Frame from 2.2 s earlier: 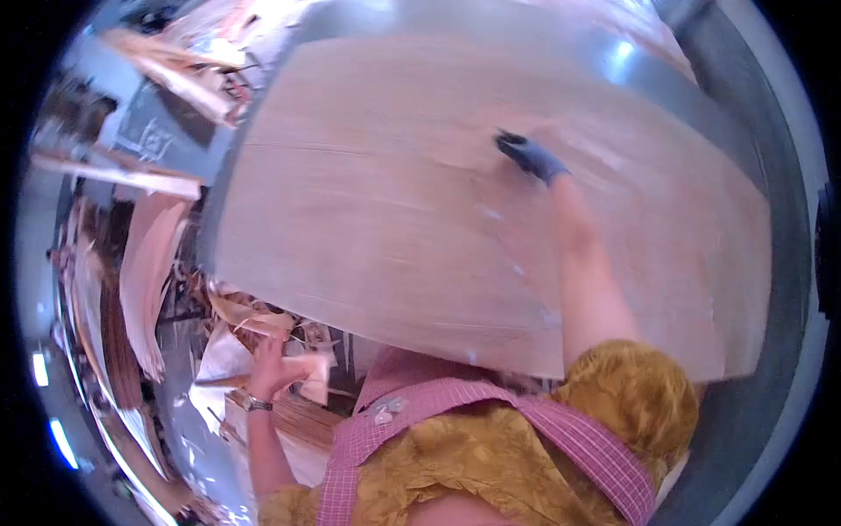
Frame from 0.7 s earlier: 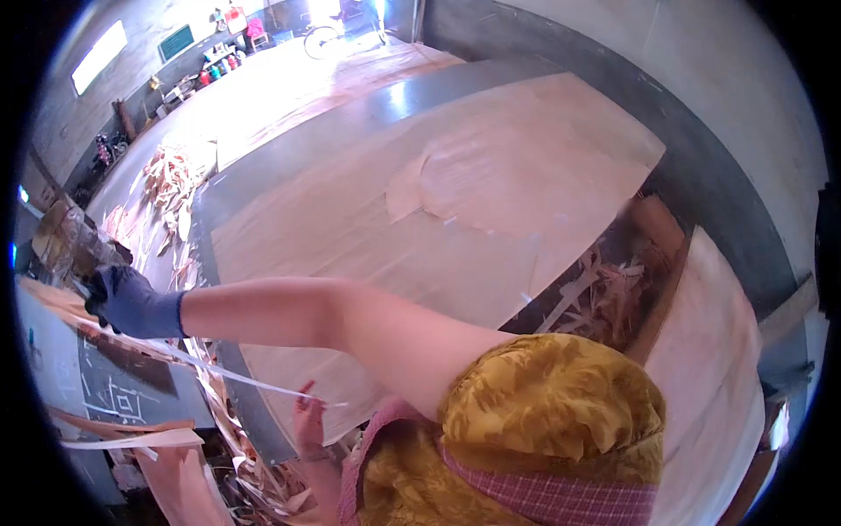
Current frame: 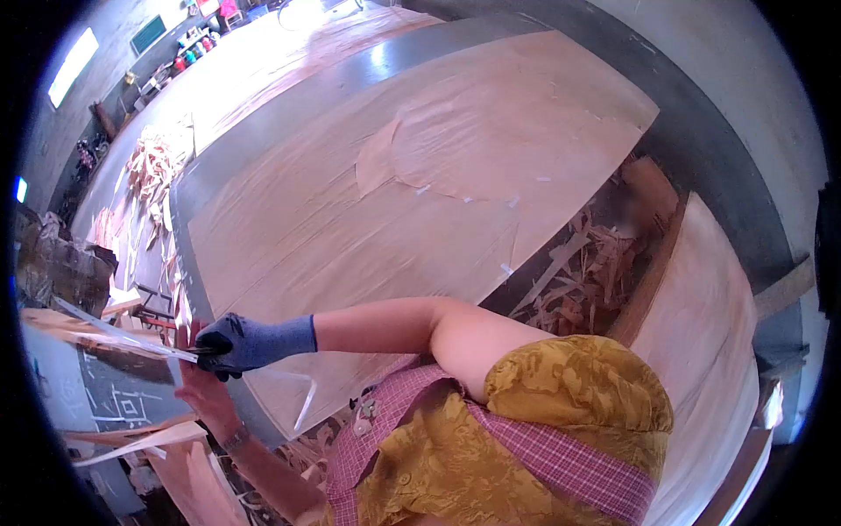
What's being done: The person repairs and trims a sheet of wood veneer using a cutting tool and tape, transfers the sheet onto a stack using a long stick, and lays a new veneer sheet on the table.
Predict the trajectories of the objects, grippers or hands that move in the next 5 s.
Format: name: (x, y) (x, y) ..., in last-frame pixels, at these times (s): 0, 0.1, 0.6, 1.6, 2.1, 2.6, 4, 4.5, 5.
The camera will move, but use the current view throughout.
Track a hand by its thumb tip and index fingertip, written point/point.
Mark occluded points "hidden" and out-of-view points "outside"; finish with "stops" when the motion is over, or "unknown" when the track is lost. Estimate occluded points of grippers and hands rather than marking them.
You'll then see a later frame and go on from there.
small metal cutting knife: (200, 351) (199, 350) (357, 202) (411, 160) (410, 169) (413, 170) (364, 185) (406, 139) (399, 112)
long white tape strip: (243, 368) (268, 362) (380, 251) (439, 190) (440, 191) (438, 193) (418, 201) (428, 167) (428, 145)
left hand: (173, 378)/(182, 334) (167, 339)/(180, 297) (337, 205)/(339, 209) (388, 174)/(380, 162) (396, 180)/(389, 167) (406, 187)/(398, 172) (379, 197)/(363, 183) (385, 165)/(372, 154) (397, 133)/(392, 124)
right hand: (206, 365)/(211, 363) (210, 350)/(209, 343) (357, 212)/(339, 186) (409, 169)/(408, 174) (408, 180)/(411, 182) (414, 180)/(419, 184) (371, 189)/(373, 181) (404, 148)/(406, 152) (401, 120)/(402, 121)

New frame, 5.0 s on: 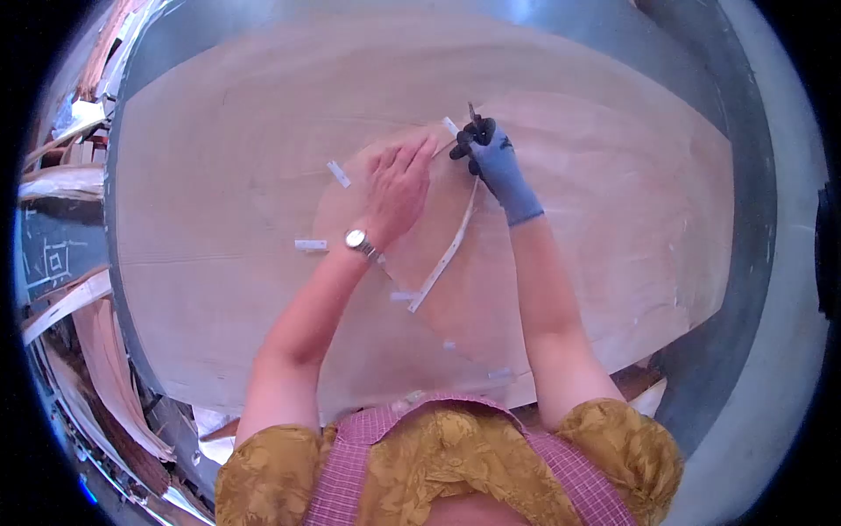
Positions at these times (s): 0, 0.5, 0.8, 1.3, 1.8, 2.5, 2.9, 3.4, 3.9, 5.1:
small metal cutting knife: (473, 116) (529, 110) (518, 102) (567, 109) (418, 117) (515, 121) (647, 140) (615, 119) (689, 149) (677, 183)
long white tape strip: (467, 221) (498, 192) (475, 189) (533, 145) (420, 164) (505, 161) (637, 148) (606, 159) (680, 178) hidden
left hand: (429, 175)/(435, 147) (463, 159)/(467, 126) (496, 123)/(505, 100) (541, 115)/(546, 94) (375, 134)/(375, 107) (402, 164)/(401, 141) (448, 136)/(436, 120) (623, 140)/(626, 125) (670, 157)/(682, 139) (676, 193)/(682, 185)
right hand: (463, 135)/(465, 134) (512, 127)/(515, 132) (515, 112)/(517, 115) (556, 116)/(555, 120) (407, 141)/(413, 143) (514, 148)/(509, 144) (641, 145)/(635, 142) (611, 124)/(609, 124) (685, 154)/(680, 155) (672, 190)/(670, 192)

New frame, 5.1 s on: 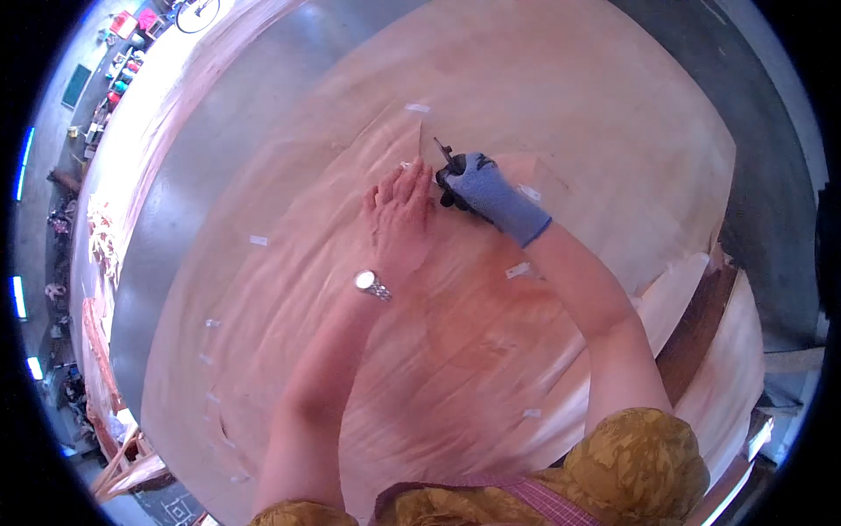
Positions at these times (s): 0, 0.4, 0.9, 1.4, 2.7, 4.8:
small metal cutting knife: (444, 151) (456, 143) (531, 96) (479, 135) outside hidden
left hand: (420, 198)/(420, 169) (441, 210)/(432, 177) (439, 209)/(429, 166) (308, 470)/(283, 461) outside (210, 482)/(212, 478)
right hand: (440, 176)/(449, 176) (473, 166)/(481, 153) (535, 112)/(550, 105) (478, 150)/(483, 130) outside outside

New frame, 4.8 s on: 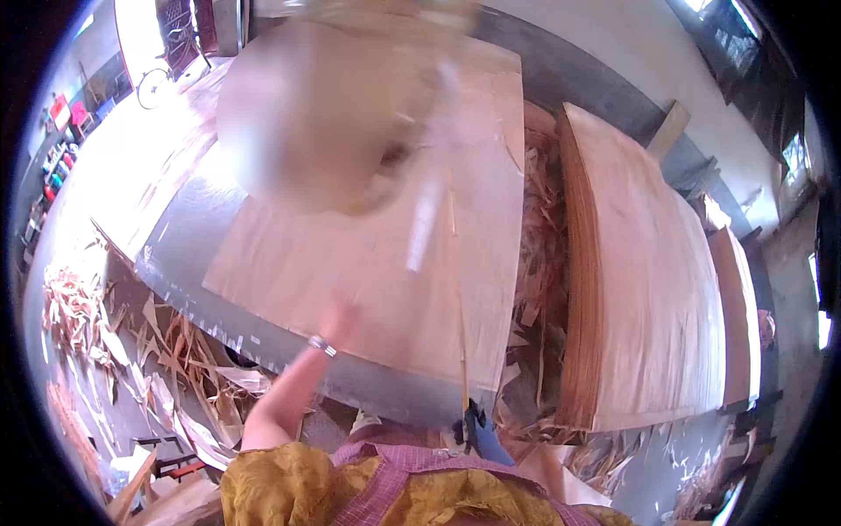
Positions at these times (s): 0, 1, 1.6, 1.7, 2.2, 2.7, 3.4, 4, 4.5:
small metal cutting knife: hidden hidden hidden hidden hidden (613, 346) (715, 404) (733, 397) (730, 387)
large patched veneer sheet: (388, 230) (452, 204) (527, 216) (526, 216) (504, 212) (546, 238) (663, 316) (698, 323) (700, 319)
long bamboo stick: (459, 270) (461, 328) (517, 311) (514, 311) hidden hidden hidden hidden hidden
large torn veneer scrap: hidden hidden (523, 118) (517, 114) (484, 98) (562, 128) (686, 253) (713, 298) (719, 308)
left hand: (351, 314)/(350, 310) (491, 250)/(490, 244) (590, 316)/(592, 301) (591, 318)/(591, 301) (473, 303)/(474, 296) (512, 339)/(510, 341) (582, 394)/(577, 394) (639, 386)/(639, 388) (653, 389)/(652, 392)
right hand: (467, 412)/(464, 404) (462, 392)/(455, 393) (515, 389)/(532, 372) (512, 380)/(529, 364) (513, 344)/(519, 337) (606, 345)/(598, 351) (714, 401)/(708, 406) (731, 395)/(727, 397) (728, 385)/(725, 388)

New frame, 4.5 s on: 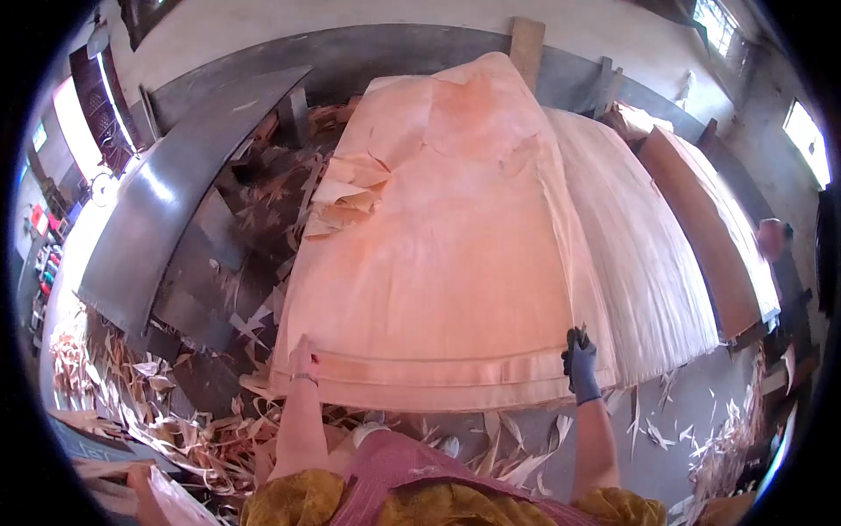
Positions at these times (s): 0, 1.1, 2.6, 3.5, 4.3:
large patched veneer sheet: (434, 217) (429, 233) (450, 311) (465, 309) (474, 254)
large torn veneer scrap: (357, 175) (365, 185) hidden (391, 194) (364, 180)
left hand: (304, 336)/(308, 342) (331, 354)/(332, 355) (319, 372)/(321, 371) (315, 370)/(318, 371) (427, 368)/(422, 347)
right hand: (573, 330)/(570, 339) (543, 358)/(547, 355) (532, 365)/(537, 359) (531, 370)/(538, 361) (563, 412)/(562, 420)

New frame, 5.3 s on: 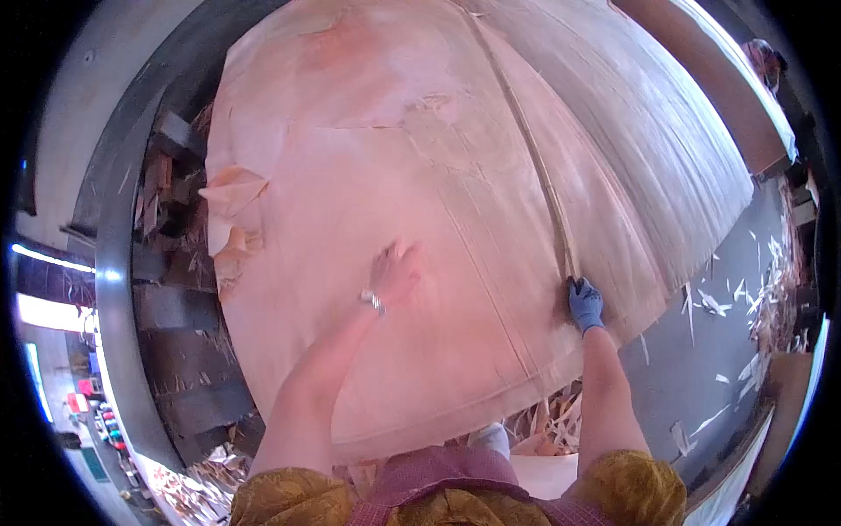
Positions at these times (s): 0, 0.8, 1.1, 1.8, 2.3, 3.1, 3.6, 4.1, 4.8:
long bamboo stick: (530, 138) (534, 148) (531, 146) (442, 122) (384, 114) (384, 115) (363, 124) (367, 140) (367, 140)
large torn veneer scrap: (234, 189) (234, 189) (234, 189) (234, 189) (234, 190) (217, 325) (245, 375) (241, 386) (236, 371)
small torn veneer scrap: (236, 252) (236, 252) (236, 252) (240, 269) (252, 309) (276, 369) (269, 344) (266, 355) (262, 305)
left hand: (414, 275)/(415, 245) (424, 104)/(410, 90) (279, 224)/(275, 220) (232, 265)/(228, 257) (251, 201)/(246, 188) (209, 345)/(202, 349) (263, 358)/(246, 346) (246, 373)/(250, 374) (242, 326)/(237, 320)
right hand: (570, 280)/(578, 289) (566, 277)/(572, 285) (566, 278)/(571, 287) (481, 280)/(479, 282) (405, 227)/(418, 239) (405, 229)/(417, 237) (395, 234)/(410, 248) (268, 369)/(266, 349) (263, 275)/(266, 275)

